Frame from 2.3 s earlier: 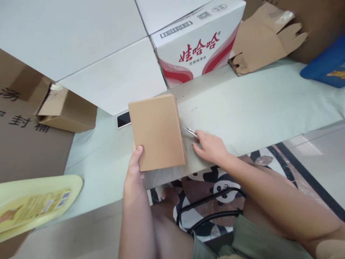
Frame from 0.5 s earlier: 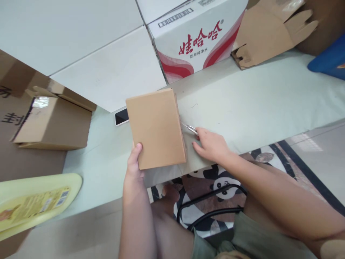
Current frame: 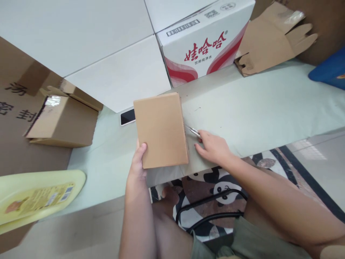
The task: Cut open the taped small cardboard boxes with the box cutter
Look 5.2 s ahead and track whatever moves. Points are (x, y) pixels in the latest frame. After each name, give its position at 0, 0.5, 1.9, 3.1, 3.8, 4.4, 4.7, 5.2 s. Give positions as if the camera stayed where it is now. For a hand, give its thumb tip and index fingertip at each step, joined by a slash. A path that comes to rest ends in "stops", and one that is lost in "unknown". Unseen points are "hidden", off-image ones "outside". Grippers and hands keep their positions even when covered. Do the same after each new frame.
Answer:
small taped brown cardboard box: (162, 130) (156, 125) (159, 127) (171, 133) (172, 133) (172, 133) (174, 132) (175, 132)
white box cutter: (196, 133) (206, 130) (206, 131) (203, 129) stops
left hand: (146, 142)/(149, 139) (133, 139)/(145, 137) (136, 141)/(144, 138) (147, 144)/(153, 142) (148, 143)/(154, 142) (148, 143)/(154, 142) (149, 143)/(155, 142) (152, 143)/(158, 142)
right hand: (197, 143)/(198, 138) (198, 135)/(204, 140) (201, 125)/(198, 131) (194, 136)/(199, 139) stops

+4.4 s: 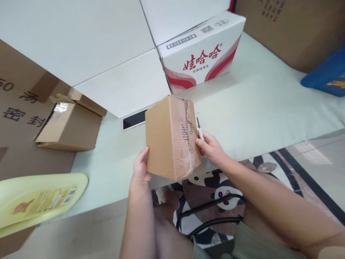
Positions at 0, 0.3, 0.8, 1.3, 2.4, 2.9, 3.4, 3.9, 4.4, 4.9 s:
small taped brown cardboard box: (172, 137) (173, 136) (174, 136) (174, 137) (156, 130) (149, 139) (175, 120) (171, 124) (178, 122) (178, 122)
white box cutter: (201, 133) (201, 133) (201, 133) (200, 134) (194, 159) (196, 169) (208, 133) (202, 134) hidden hidden
right hand: (193, 140)/(198, 143) (193, 139)/(198, 143) (193, 139)/(197, 142) (193, 139)/(196, 143) (190, 149)/(178, 146) (197, 147)/(186, 151) (201, 137)/(198, 126) (190, 143)/(190, 124) unknown

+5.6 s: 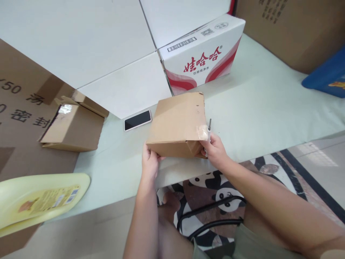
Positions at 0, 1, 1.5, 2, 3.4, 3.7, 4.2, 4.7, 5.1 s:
right hand: (199, 136)/(199, 142) (199, 138)/(201, 146) (198, 138)/(201, 147) (198, 138)/(201, 150) stops

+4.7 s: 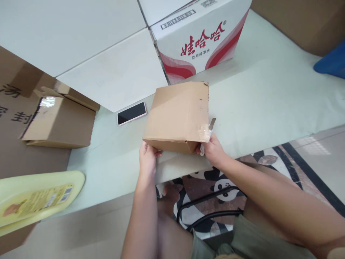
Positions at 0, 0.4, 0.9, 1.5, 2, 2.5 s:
small taped brown cardboard box: (178, 117) (178, 116) (178, 117) (176, 116) (185, 123) (200, 121)
white box cutter: (210, 131) (210, 131) (211, 131) (209, 132) (200, 165) (195, 165)
left hand: (154, 137)/(154, 139) (154, 137)/(155, 139) (154, 138)/(154, 139) (143, 139)/(139, 133) (187, 163)/(155, 132) (180, 153)/(158, 134)
right hand: (197, 134)/(197, 145) (197, 134)/(198, 146) (197, 132)/(198, 145) (193, 135)/(201, 144) (181, 170)/(180, 168) (183, 167)/(170, 161)

